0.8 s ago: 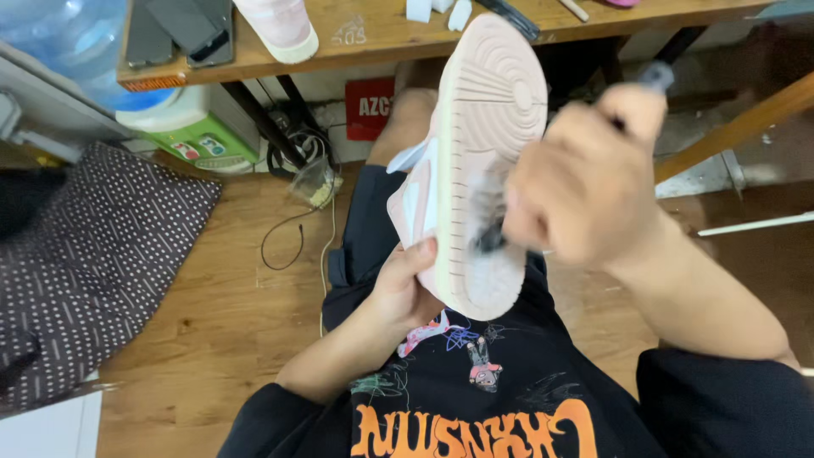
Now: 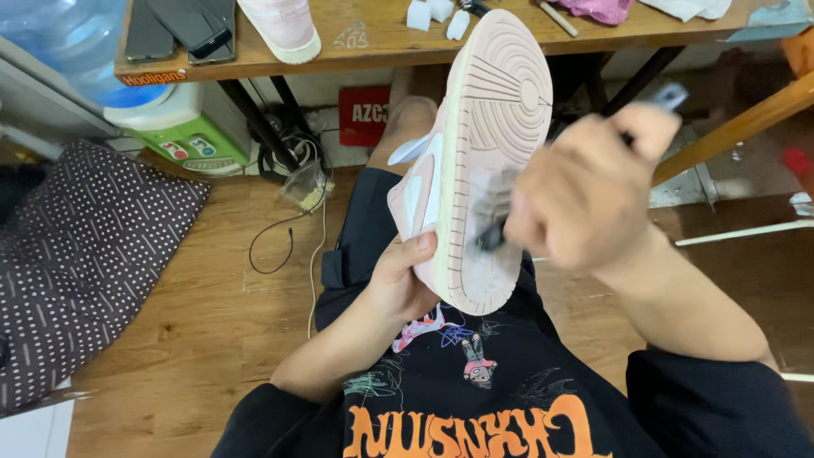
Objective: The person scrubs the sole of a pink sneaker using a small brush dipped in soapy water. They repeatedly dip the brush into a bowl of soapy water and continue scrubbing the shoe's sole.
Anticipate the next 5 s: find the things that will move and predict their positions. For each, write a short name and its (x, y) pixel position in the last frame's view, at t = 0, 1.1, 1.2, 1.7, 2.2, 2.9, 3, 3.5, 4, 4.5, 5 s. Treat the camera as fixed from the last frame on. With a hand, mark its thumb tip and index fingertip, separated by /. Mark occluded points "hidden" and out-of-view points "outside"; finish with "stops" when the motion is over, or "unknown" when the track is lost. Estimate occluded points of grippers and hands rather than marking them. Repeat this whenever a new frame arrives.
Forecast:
pink and white sneaker: (476, 168) (484, 161) (483, 160) (488, 165) (484, 161) (485, 168) (483, 168) (479, 173) (480, 181) (488, 187) (489, 191)
small black scrub brush: (547, 184) (563, 168) (565, 165) (570, 149) (550, 174) (560, 171) (555, 171) (553, 175) (559, 164) (571, 172) (574, 182)
left hand: (433, 239)/(467, 192) (437, 229)/(475, 196) (432, 224)/(470, 192) (435, 224)/(479, 188) (433, 213)/(474, 179) (435, 205)/(472, 182) (435, 206)/(471, 190) (431, 202)/(466, 188) (431, 206)/(468, 191) (440, 213)/(471, 194) (443, 215)/(475, 200)
right hand: (548, 184)/(545, 218) (560, 191)/(558, 223) (566, 169)/(567, 190) (567, 126)/(575, 157) (551, 178)/(550, 209) (551, 154)/(551, 190) (542, 158)/(547, 188) (540, 179)/(534, 207) (552, 144)/(560, 172) (562, 157)/(569, 188) (566, 188)/(564, 204)

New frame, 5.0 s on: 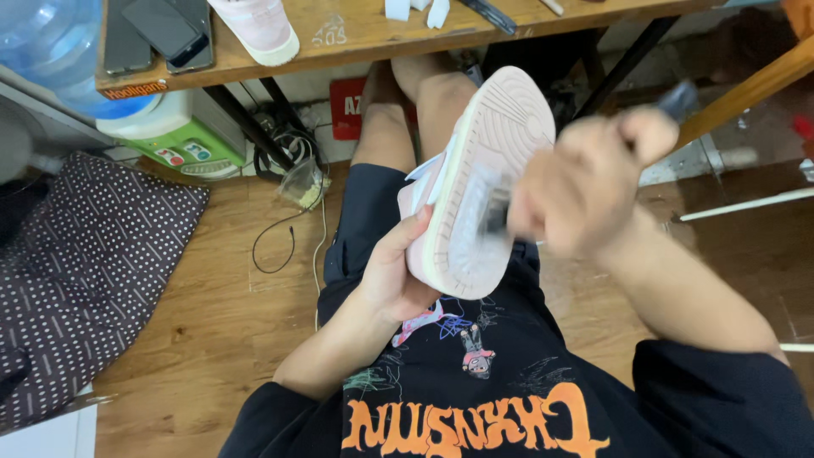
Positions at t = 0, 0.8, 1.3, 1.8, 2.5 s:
pink and white sneaker: (477, 184) (479, 185) (486, 182) (465, 156) (470, 86)
small black scrub brush: (557, 176) (537, 218) (561, 186) (568, 148) (569, 82)
left hand: (430, 213)/(464, 194) (429, 219)/(465, 200) (435, 215)/(476, 192) (423, 205)/(457, 170) (461, 195)/(457, 154)
right hand: (549, 183)/(549, 198) (544, 208)/(559, 225) (548, 179)/(554, 198) (564, 132)/(560, 153) (488, 137)/(542, 95)

